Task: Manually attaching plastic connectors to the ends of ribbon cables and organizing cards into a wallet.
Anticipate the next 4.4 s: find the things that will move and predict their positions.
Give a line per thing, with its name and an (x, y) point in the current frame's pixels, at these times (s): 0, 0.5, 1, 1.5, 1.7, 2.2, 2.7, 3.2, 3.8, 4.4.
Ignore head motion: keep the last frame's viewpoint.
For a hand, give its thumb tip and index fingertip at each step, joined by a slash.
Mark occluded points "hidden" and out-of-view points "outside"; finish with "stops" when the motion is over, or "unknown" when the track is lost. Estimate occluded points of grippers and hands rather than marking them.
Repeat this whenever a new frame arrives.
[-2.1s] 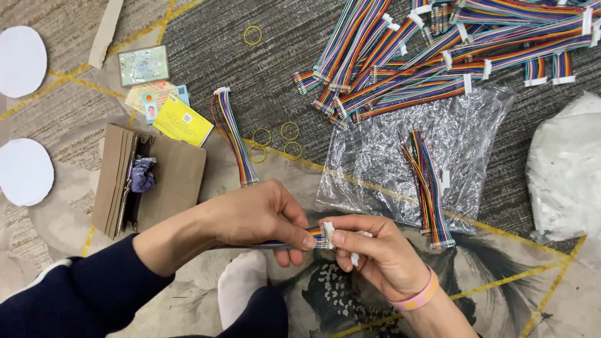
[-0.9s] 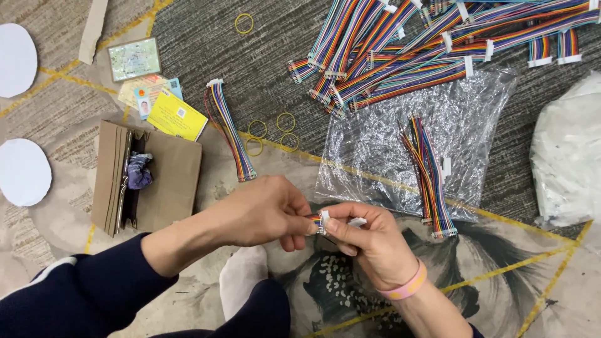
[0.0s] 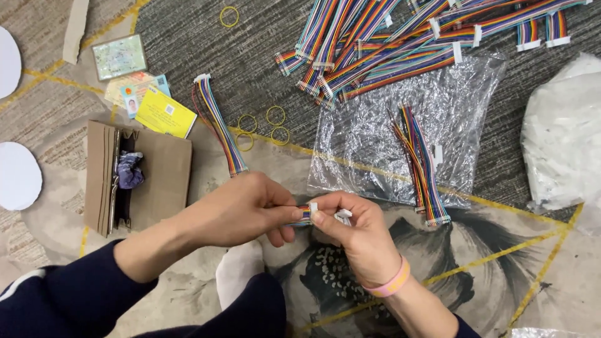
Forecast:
rainbow ribbon cable: (301, 215) (303, 212) (238, 216) (237, 208) (236, 214) (242, 197) (240, 199) (247, 200) (245, 203) (246, 198)
bunch of white plastic connectors: (344, 217) (343, 216) (340, 222) (345, 216) (342, 218) (346, 229) (350, 228) (352, 211) (348, 211) (345, 210)
left hand: (297, 218)/(289, 238) (301, 221)/(289, 242) (294, 217)/(279, 238) (295, 214)/(284, 219) (294, 215)/(283, 220) (305, 219)/(304, 206) (302, 220)/(307, 206) (294, 225)/(291, 221) (294, 221)/(285, 224) (293, 218)/(283, 220)
right hand: (316, 218)/(310, 210) (318, 219)/(312, 209) (311, 223)/(307, 215) (318, 215)/(313, 206) (316, 215)/(310, 206) (327, 205)/(318, 198) (328, 205)/(318, 196) (328, 208)/(317, 200) (322, 212)/(315, 201) (320, 210)/(313, 200)

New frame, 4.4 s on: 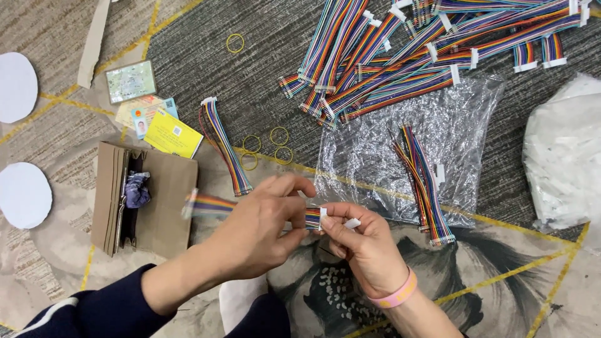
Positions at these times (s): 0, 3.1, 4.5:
rainbow ribbon cable: (255, 211) (345, 114) (345, 114)
rainbow ribbon cable: hidden (337, 167) (297, 269)
white plastic connector: (323, 218) (410, 90) (410, 90)
left hand: (300, 231)/(291, 234) (331, 205)/(331, 219) (326, 248)/(333, 254)
right hand: (327, 223)/(320, 213) (358, 223)/(355, 217) (337, 211)/(332, 223)

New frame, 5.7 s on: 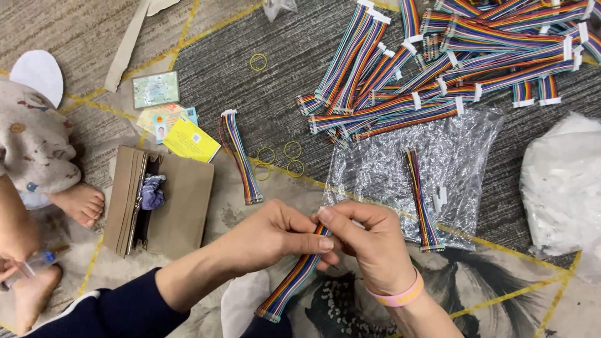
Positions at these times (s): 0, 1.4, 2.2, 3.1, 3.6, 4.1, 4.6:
rainbow ribbon cable: (296, 272) (282, 255) (283, 258) (275, 260) (259, 265) stops
white plastic connector: hidden hidden (337, 235) (329, 236) (324, 246) stops
bunch of white plastic connectors: hidden hidden (343, 248) (344, 264) (347, 268) stops
left hand: (325, 247)/(332, 255) (322, 231)/(329, 239) (321, 242)/(331, 248) (310, 248)/(317, 255) (300, 262)/(300, 270) (303, 261)/(301, 272) (303, 261)/(301, 265)
right hand: (327, 217)/(318, 225) (355, 213)/(330, 219) (340, 224)/(330, 199) (340, 240)/(325, 225) (336, 250)/(325, 238) (338, 254)/(323, 242) (332, 251)/(320, 241)

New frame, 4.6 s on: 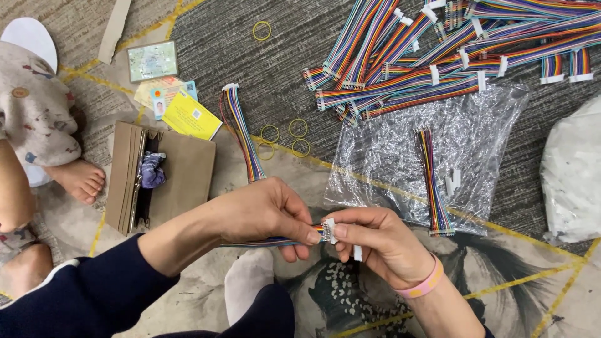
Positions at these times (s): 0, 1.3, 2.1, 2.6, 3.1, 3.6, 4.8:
rainbow ribbon cable: (265, 242) (261, 245) (259, 245) (302, 229) (307, 233) (277, 244) (252, 218)
white plastic connector: (331, 230) (327, 233) (322, 233) (316, 228) (316, 229) (317, 233) (324, 224)
bunch of white plastic connectors: (358, 252) (352, 244) (349, 231) (343, 231) (342, 234) (345, 237) (348, 228)
left hand: (311, 241)/(309, 246) (311, 247)/(305, 254) (306, 246)/(300, 250) (303, 239)/(298, 249) (301, 236)/(292, 253) (302, 236)/(298, 250) (304, 232)/(293, 235)
right hand: (341, 231)/(328, 221) (335, 238)/(324, 227) (327, 239)/(319, 230) (320, 233)/(314, 225) (318, 237)/(315, 229) (319, 240)/(314, 235) (325, 231)/(323, 222)

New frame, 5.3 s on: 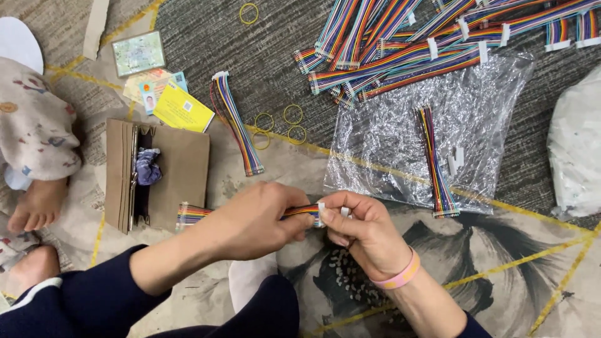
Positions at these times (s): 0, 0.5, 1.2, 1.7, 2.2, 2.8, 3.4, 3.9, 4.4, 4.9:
rainbow ribbon cable: (249, 216) (246, 215) (252, 221) (387, 53) stops
rainbow ribbon cable: (434, 161) (434, 161) (434, 161) (434, 161) (369, 189) (330, 154) (299, 160) (299, 185) (312, 242) (305, 251)
white plastic connector: (321, 212) (320, 217) (320, 218) (450, 43) stops
clear plastic bag: (424, 134) (424, 134) (424, 134) (424, 134) (398, 160) (392, 156) stops
left hand: (307, 221)/(296, 230) (300, 218)/(288, 224) (302, 218)/(293, 225) (288, 143)/(290, 104) (338, 230)/(343, 223) (335, 216)/(352, 215) (293, 140)/(310, 137) (292, 142)/(313, 143) (337, 217)/(349, 221) (341, 222)/(341, 236)
right hand: (326, 216)/(321, 208) (325, 219)/(320, 212) (323, 217)/(320, 214) (480, 114)/(474, 125) (391, 231)/(388, 248) (338, 227)/(332, 243) (325, 237)/(310, 237) (319, 258)/(306, 258) (373, 194)/(341, 191) (346, 195)/(339, 207)

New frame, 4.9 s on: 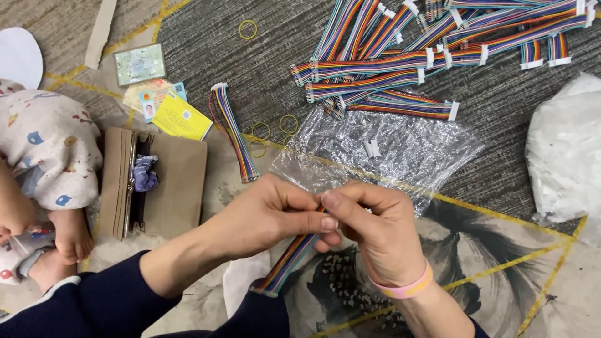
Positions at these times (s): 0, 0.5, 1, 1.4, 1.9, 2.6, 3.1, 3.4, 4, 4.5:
rainbow ribbon cable: (292, 253) (278, 224) (271, 238) (269, 245) (252, 250) (250, 251) stops
white plastic connector: hidden (341, 199) (333, 217) (327, 230) (324, 227) (320, 236) stops
bunch of white plastic connectors: hidden (344, 222) (347, 246) (334, 248) (347, 252) (348, 257) stops
left hand: (327, 226)/(327, 239) (307, 196)/(321, 202) (308, 224)/(316, 236) (309, 238)/(318, 246) (302, 243)/(302, 254) (300, 248)/(299, 258) (299, 247)/(296, 258) stops
right hand: (332, 200)/(325, 211) (354, 200)/(329, 170) (331, 229)/(323, 216) (326, 224)/(309, 212) (335, 231)/(319, 220) (331, 240)/(317, 231) (329, 242)/(318, 234) (331, 239)/(320, 230) (330, 240)/(318, 231) (327, 242)/(315, 234)

